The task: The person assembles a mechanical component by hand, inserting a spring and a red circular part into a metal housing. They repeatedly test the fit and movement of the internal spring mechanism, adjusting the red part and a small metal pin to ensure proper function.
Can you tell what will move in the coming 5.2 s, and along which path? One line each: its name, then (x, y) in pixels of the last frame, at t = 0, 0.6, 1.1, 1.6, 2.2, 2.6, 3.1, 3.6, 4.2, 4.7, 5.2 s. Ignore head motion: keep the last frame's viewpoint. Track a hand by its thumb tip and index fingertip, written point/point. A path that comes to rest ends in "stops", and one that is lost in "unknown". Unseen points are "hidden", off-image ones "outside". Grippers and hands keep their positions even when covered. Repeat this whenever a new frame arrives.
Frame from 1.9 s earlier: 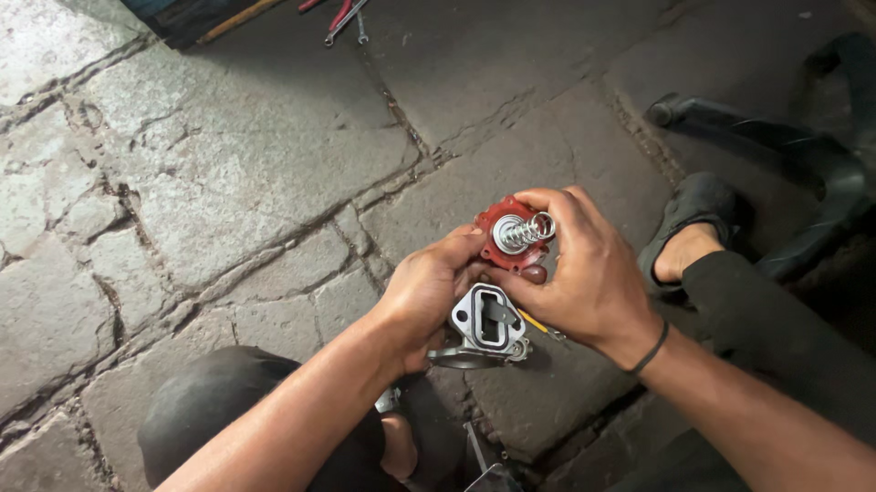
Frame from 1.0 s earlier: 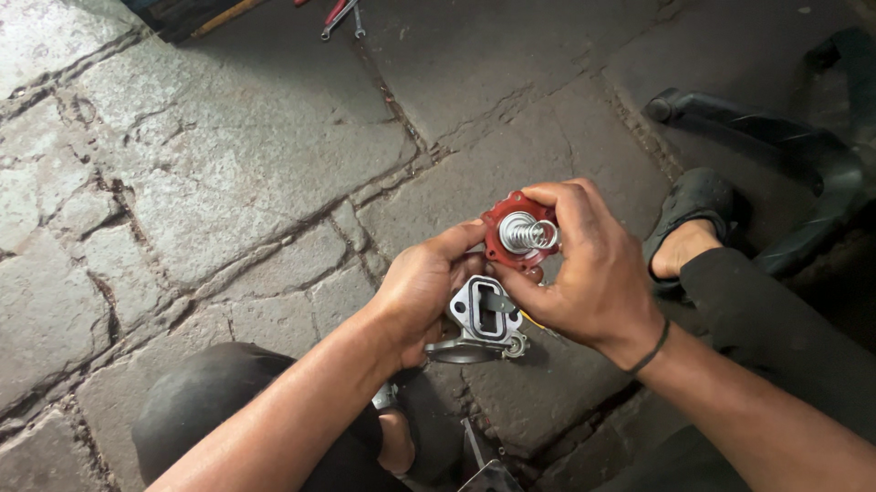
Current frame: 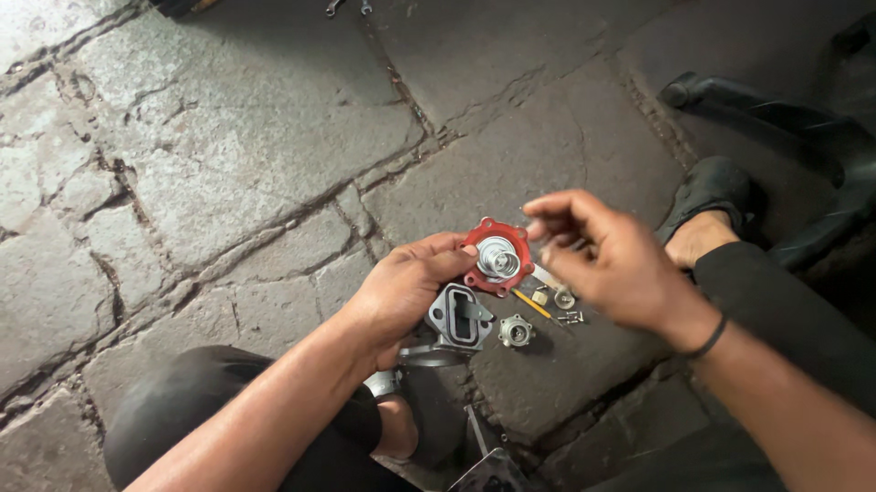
grey metal pump housing: (449, 329) (460, 321) (458, 318) (460, 319) (462, 315) (461, 313) (466, 311) (466, 308) (445, 264) (453, 264) (454, 257)
red diaphragm with metal pin: (495, 256) (505, 245) (502, 240) (506, 240) (505, 238) (500, 236) (495, 234) (498, 231) (422, 188) (440, 196) (437, 189)
steel coil spring: (500, 260) (516, 249) (513, 242) (518, 244) (516, 239) (510, 233) (511, 223) (520, 213) (487, 270) (460, 282) (459, 277)
left hand: (475, 250)/(502, 249) (481, 239)/(508, 239) (476, 231)/(502, 230) (482, 232)/(508, 231) (480, 230)/(506, 233) (473, 228)/(501, 232) (471, 230)/(498, 233) (468, 224)/(495, 227) (408, 203)/(441, 179) (422, 203)/(453, 196) (414, 198)/(452, 191)
right hand: (539, 250)/(527, 210) (541, 225)/(525, 230) (542, 239)/(523, 228) (539, 239)/(524, 229) (540, 237)/(524, 227) (558, 255)/(556, 186) (510, 242)/(515, 207) (520, 233)/(519, 191) (488, 295)/(500, 253) (465, 301)/(457, 264) (456, 309)/(457, 246)

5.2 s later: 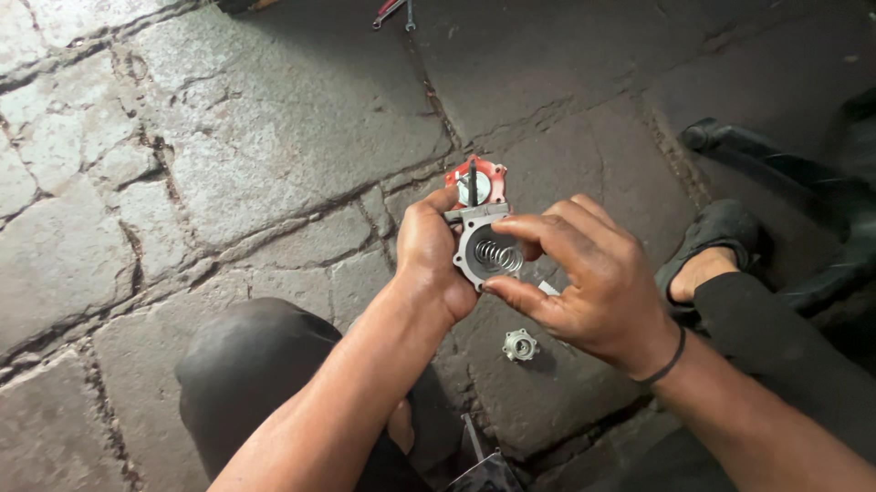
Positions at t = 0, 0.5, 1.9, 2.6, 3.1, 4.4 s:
grey metal pump housing: (483, 249) (484, 256) (492, 263) (503, 284) (518, 304) (506, 248)
red diaphragm with metal pin: (475, 184) (472, 191) (481, 201) (502, 219) (538, 233) (614, 201)
steel coil spring: (498, 256) (505, 261) (499, 267) (508, 291) (522, 314) (523, 239)
left hand: (453, 191)/(489, 188) (458, 193)/(487, 179) (465, 205)/(496, 201) (482, 220)/(515, 229) (509, 217)/(545, 238) (513, 208)/(503, 197)
right hand: (491, 285)/(501, 225) (490, 290)/(514, 243) (497, 317)/(519, 235) (596, 187)/(570, 184) (571, 184)/(503, 200) (652, 155)/(588, 164)

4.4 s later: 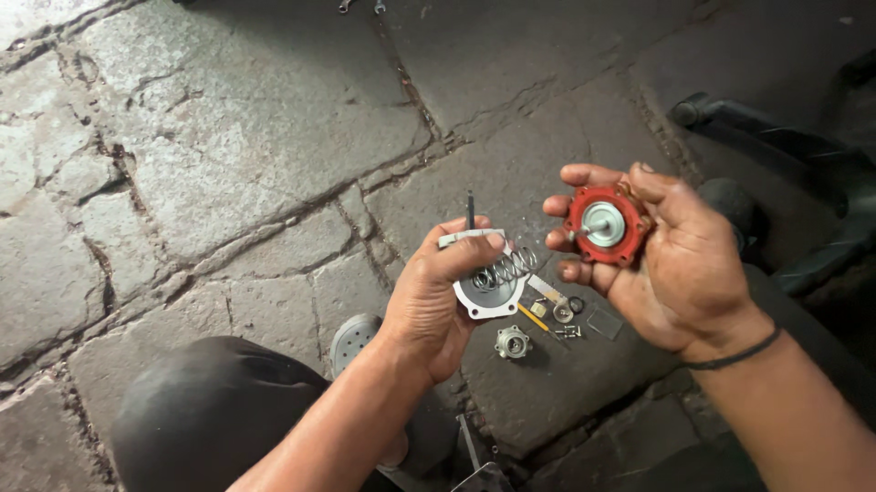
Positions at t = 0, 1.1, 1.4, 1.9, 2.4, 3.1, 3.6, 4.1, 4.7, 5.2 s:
grey metal pump housing: (487, 280) (482, 288) (482, 284) (478, 274) (496, 276) (551, 237) (593, 207) (578, 219) (567, 229) (565, 233)
red diaphragm with metal pin: (604, 224) (566, 278) (566, 275) (588, 258) (551, 312) (607, 294) (612, 287) (617, 280) (615, 285) (614, 288)
steel coil spring: (505, 269) (488, 290) (488, 281) (481, 273) (504, 294) (603, 253) (613, 229) (610, 241) (593, 254) (584, 261)
left hand: (491, 239)/(482, 221) (471, 223)/(492, 246) (476, 228)/(495, 243) (457, 218)/(490, 234) (472, 223)/(490, 230) unknown
right hand: (645, 173)/(573, 182) (546, 298)/(509, 245) (558, 286)/(515, 235) (597, 211)/(556, 215) (529, 266)/(514, 283) (622, 245)/(593, 241) (612, 226)/(598, 242) (619, 221)/(607, 238) (604, 231)/(595, 246) (602, 239)/(601, 258)

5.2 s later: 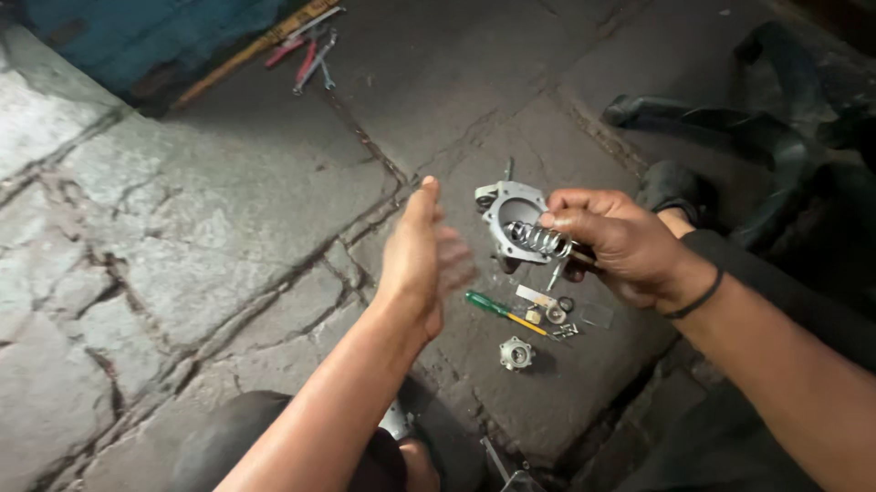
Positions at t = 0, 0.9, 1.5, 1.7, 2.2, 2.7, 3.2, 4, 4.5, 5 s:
grey metal pump housing: (516, 219) (486, 230) (494, 242) (498, 246) (494, 243) (491, 241) (478, 223) (485, 215) (480, 219) (483, 232)
red diaphragm with metal pin: (568, 256) (564, 246) (550, 257) (554, 264) (582, 237) (580, 208) (566, 174) (562, 164) (586, 185) (523, 205)
steel coil spring: (538, 239) (507, 227) (498, 242) (500, 242) (496, 225) (498, 223) (496, 228) (501, 225) (498, 228) (488, 221)
left hand: (431, 180)/(451, 202) (448, 188)/(492, 203) (475, 190)/(502, 215) (496, 191)/(502, 217) (491, 191)/(491, 205) (489, 198)/(483, 195) (452, 164)/(477, 186) (460, 159)/(489, 180) (455, 169)/(479, 182) (475, 183)/(470, 186)
right hand: (547, 217)/(551, 233) (540, 192)/(526, 235) (524, 220)/(533, 252) (525, 222)/(533, 252) (582, 166)/(545, 212) (605, 191)/(552, 167) (595, 206)/(552, 122) (592, 150)/(539, 113) (607, 172)/(554, 140) (531, 201)/(496, 169)

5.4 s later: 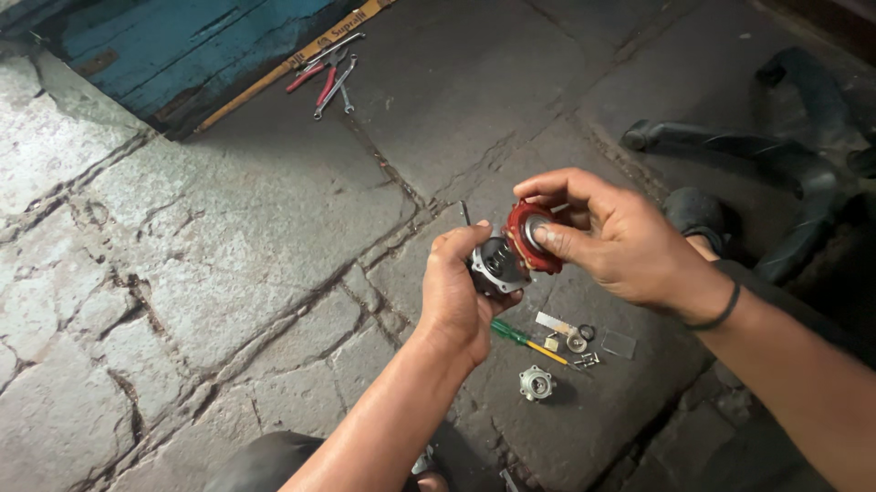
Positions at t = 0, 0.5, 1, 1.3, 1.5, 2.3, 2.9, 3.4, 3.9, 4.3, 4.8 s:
grey metal pump housing: (495, 267) (489, 258) (493, 262) (491, 264) (490, 268) (489, 271) (474, 306) (495, 332) (486, 318) (477, 322) (462, 308)
red diaphragm with metal pin: (535, 236) (543, 228) (531, 235) (533, 241) (529, 247) (549, 214) (573, 202) (571, 199) (550, 227) stops
steel coil spring: (502, 256) (506, 251) (501, 266) (505, 268) (498, 274) (506, 260) (530, 236) (542, 231) (533, 242) (562, 242) (564, 228)
left hand: (481, 226)/(477, 229) (476, 231)/(463, 217) (496, 240)/(481, 230) (494, 249)/(478, 234) (491, 250)/(486, 236) (464, 238)/(481, 231) (462, 245)/(474, 243) (509, 246)/(526, 253) (464, 224)/(507, 239) (463, 240)/(489, 243) (446, 228)/(466, 248)
right hand: (541, 233)/(518, 193) (541, 275)/(519, 199) (531, 266)/(516, 199) (532, 291)/(509, 209) (534, 293)/(509, 216) (570, 255)/(540, 187) (612, 207)/(556, 170) (597, 222)/(559, 172) (577, 236)/(534, 202) (587, 198)/(529, 225) (587, 212)/(530, 220)

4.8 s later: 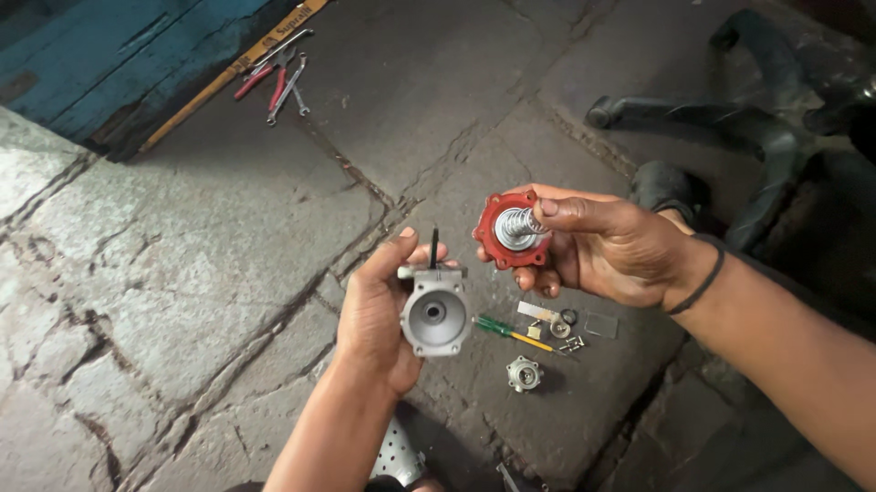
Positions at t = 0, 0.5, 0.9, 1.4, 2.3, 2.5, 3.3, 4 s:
grey metal pump housing: (435, 312) (433, 286) (451, 322) (457, 345) (463, 371) stops
red diaphragm with metal pin: (515, 228) (512, 220) (518, 236) (508, 249) (482, 219) (474, 222) (466, 216) (465, 213)
steel coil spring: (527, 223) (516, 216) (520, 232) (515, 243) (488, 223) (481, 227) (470, 220) (468, 217)
left hand: (409, 232)/(433, 250) (431, 254)/(425, 258) (461, 324)/(436, 310) (459, 342)/(440, 318) (482, 228)/(480, 202) (473, 230)/(474, 211) (461, 218)/(466, 198) (460, 219)/(462, 195)
right hand: (547, 205)/(495, 216) (524, 198)/(493, 208) (525, 220)/(501, 227) (529, 223)/(487, 231) (514, 212)/(461, 194) (507, 213)/(460, 189) (487, 207)/(454, 185) (485, 203)/(455, 182)

